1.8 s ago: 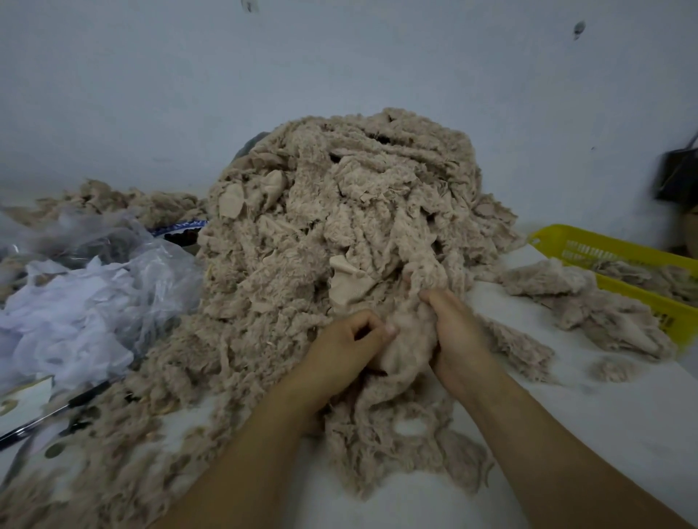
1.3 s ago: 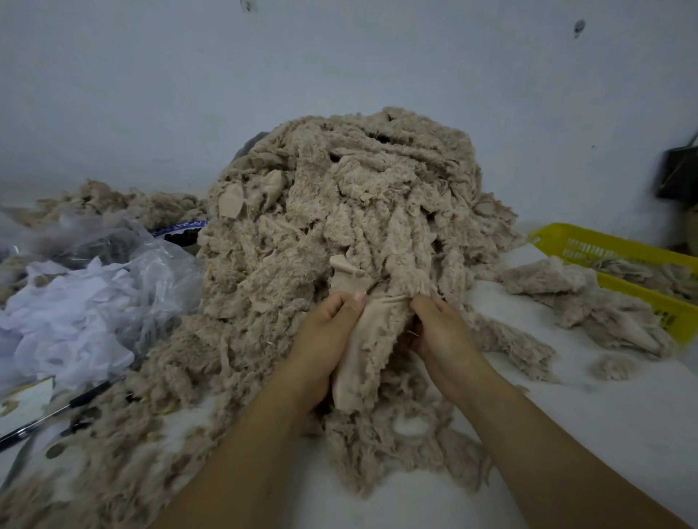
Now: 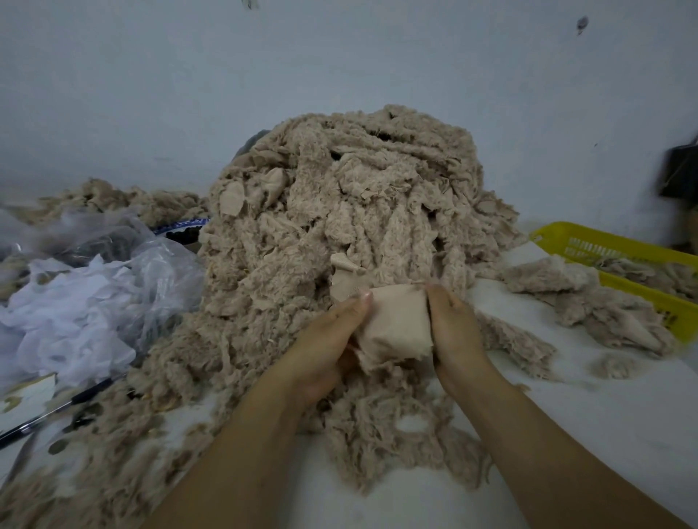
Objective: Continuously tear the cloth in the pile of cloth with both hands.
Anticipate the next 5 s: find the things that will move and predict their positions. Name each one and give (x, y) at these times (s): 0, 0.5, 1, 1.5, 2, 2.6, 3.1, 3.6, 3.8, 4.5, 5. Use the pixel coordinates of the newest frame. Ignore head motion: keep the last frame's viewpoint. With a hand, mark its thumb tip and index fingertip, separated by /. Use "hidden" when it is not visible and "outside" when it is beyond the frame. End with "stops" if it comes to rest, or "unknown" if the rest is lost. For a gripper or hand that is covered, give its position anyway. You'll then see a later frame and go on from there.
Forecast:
beige furry cloth scrap: (395, 322) (415, 303) (440, 311) (352, 320) (396, 336) (338, 345) (369, 336) (367, 328) (357, 328) (338, 331) (383, 348)
left hand: (372, 296)/(393, 302) (375, 302)/(377, 329) (309, 269)/(323, 315) (356, 286)/(376, 296) (389, 339)/(411, 343) (368, 301)/(374, 307) (372, 308)/(382, 316) (350, 288)/(357, 295) (346, 291)/(369, 299) (337, 267)/(361, 282) (411, 312)/(396, 324)
right hand: (428, 282)/(406, 294) (473, 278)/(454, 281) (487, 278)/(468, 280) (328, 361)/(335, 374) (409, 279)/(389, 286) (335, 355)/(353, 361) (390, 285)/(376, 299) (401, 280)/(397, 316) (384, 294)/(404, 324) (433, 273)/(417, 294) (414, 295)/(397, 303)

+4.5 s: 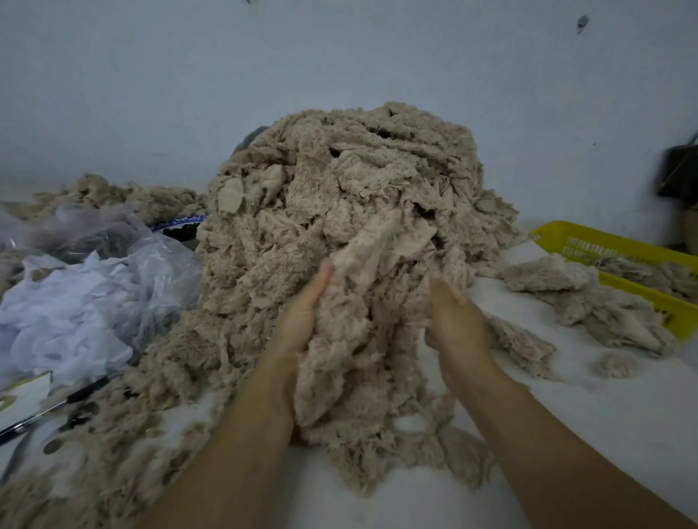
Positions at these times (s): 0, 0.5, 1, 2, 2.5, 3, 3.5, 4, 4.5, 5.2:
beige furry cloth scrap: (338, 327) (382, 344) (380, 365) (406, 327) (384, 323) (436, 267) (597, 286) stops
beige furry cloth scrap: hidden hidden hidden hidden hidden hidden (414, 266) (363, 283) (422, 302) (388, 276)
left hand: (337, 264)/(361, 278) (410, 309)/(395, 321) (411, 322)/(403, 344) (406, 318)/(395, 282) (366, 299)/(377, 299) (354, 280)/(371, 272) (364, 298)/(388, 303) (341, 289)/(340, 319) (411, 349)/(414, 370) (385, 301)/(378, 330)
right hand: (433, 270)/(416, 291) (413, 292)/(397, 300) (397, 285)/(367, 304) (437, 266)/(408, 271) (391, 277)/(380, 285) (463, 248)/(432, 248) (420, 280)/(397, 279) (343, 333)/(341, 343) (419, 276)/(407, 303) (404, 279)/(359, 304)

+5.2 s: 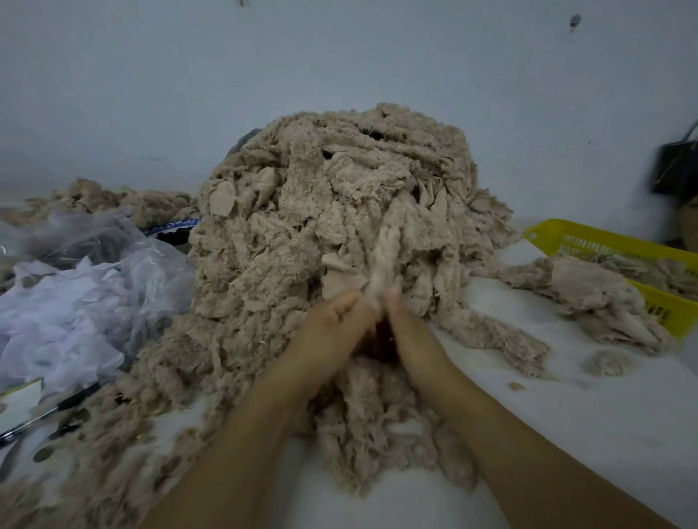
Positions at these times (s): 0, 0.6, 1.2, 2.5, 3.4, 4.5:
beige furry cloth scrap: (380, 278) (342, 307) (396, 341) (297, 317) (338, 295) (311, 311)
left hand: (377, 303)/(370, 332) (337, 282)/(360, 287) (392, 320)/(392, 343) (274, 274)/(282, 257) (297, 268)/(325, 268) (265, 264)/(294, 268)
right hand: (394, 281)/(352, 307) (307, 358)/(334, 381) (411, 281)/(379, 300) (336, 350)/(350, 359) (396, 280)/(382, 295) (374, 284)/(364, 312)

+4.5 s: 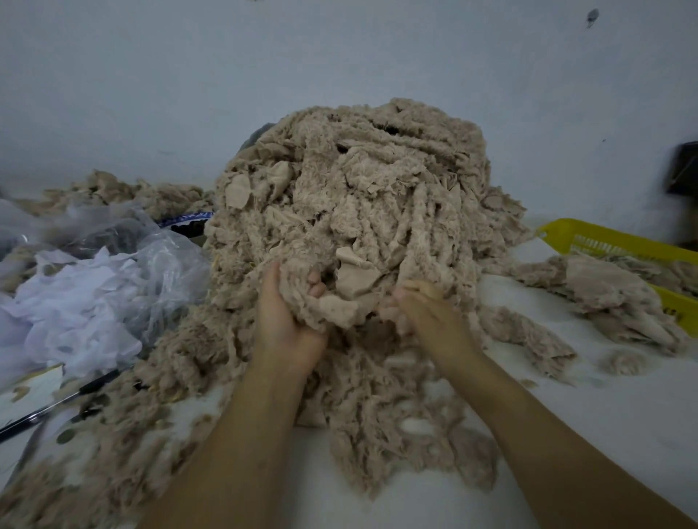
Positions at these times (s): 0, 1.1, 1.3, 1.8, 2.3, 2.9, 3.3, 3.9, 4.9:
beige furry cloth scrap: (327, 305) (557, 279) stops
beige furry cloth scrap: (423, 267) (405, 272) (395, 281) (354, 291) (351, 306) (411, 320) (371, 307) (380, 286) (391, 321)
left hand: (281, 258)/(311, 262) (370, 285)/(391, 296) (374, 286)/(388, 301) (297, 266)/(320, 262) (324, 275)/(330, 289) (403, 318)/(426, 326) (355, 278)/(382, 272) (359, 278)/(367, 298) (376, 315)/(380, 312)
right hand: (391, 279)/(380, 307) (412, 284)/(412, 283) (384, 297)/(386, 317) (393, 287)/(425, 325) (444, 269)/(445, 294) (403, 294)/(388, 304) (422, 290)/(409, 294) (432, 281)/(406, 292) (392, 292)/(372, 298)

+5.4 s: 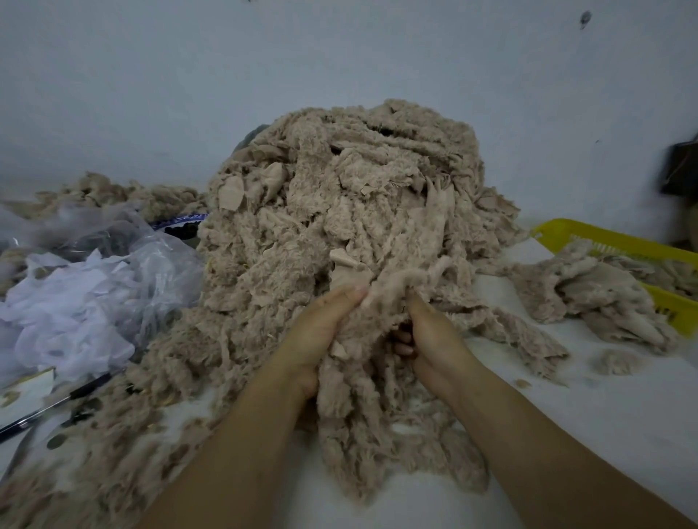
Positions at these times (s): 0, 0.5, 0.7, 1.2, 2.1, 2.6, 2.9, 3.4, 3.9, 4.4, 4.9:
beige furry cloth scrap: (369, 316) (336, 315) (357, 309) (356, 305) (384, 293) (321, 313) (309, 313) (360, 309) (362, 321) (328, 324) (364, 318)
left hand: (372, 288)/(386, 296) (325, 267)/(344, 274) (344, 278)/(355, 286) (295, 261)/(323, 284) (349, 268)/(355, 293) (292, 272)/(327, 269) (294, 275)/(320, 283) (353, 277)/(362, 273) (320, 265)/(330, 288) (271, 268)/(313, 268) (345, 257)/(377, 270)
right hand: (404, 294)/(390, 307) (367, 292)/(348, 326) (357, 296)/(361, 304) (400, 271)/(398, 281) (439, 267)/(430, 273) (369, 290)/(374, 343) (335, 321)/(335, 316) (393, 276)/(395, 313) (458, 263)/(441, 294) (386, 285)/(406, 325) (364, 304)/(378, 300)

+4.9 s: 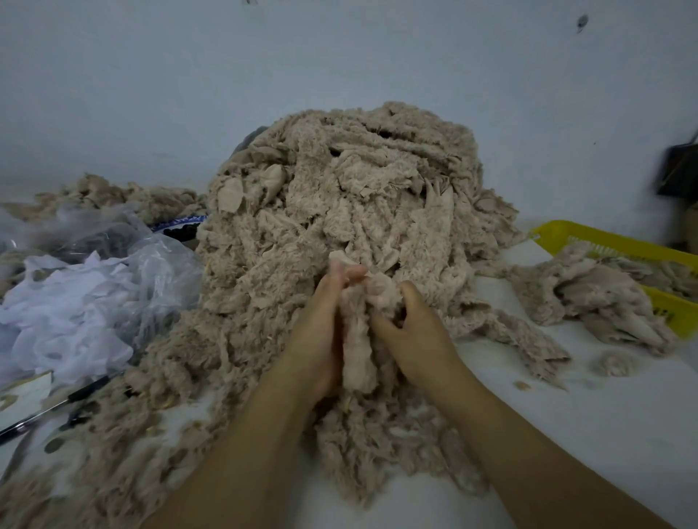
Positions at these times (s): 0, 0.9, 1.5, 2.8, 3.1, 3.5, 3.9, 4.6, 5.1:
beige furry cloth scrap: (363, 322) (376, 308) (575, 277) (570, 291) stops
beige furry cloth scrap: (426, 265) (426, 265) (426, 265) (334, 298) (356, 290) (372, 292) (370, 287) (371, 290) (365, 302)
left hand: (345, 260)/(376, 272) (370, 283)/(375, 290) (374, 295)/(373, 288) (287, 268)/(326, 261) (319, 268)/(357, 270) (346, 284)/(369, 289) (304, 272)/(321, 293) (352, 288)/(373, 295) (296, 266)/(322, 266)
right hand: (364, 307)/(377, 303) (398, 266)/(368, 274) (463, 259)/(439, 266) (431, 268)/(416, 303) (362, 318)/(369, 258) (395, 286)/(387, 297) (412, 273)/(401, 290) (401, 268)/(376, 272) (407, 271)/(388, 275)

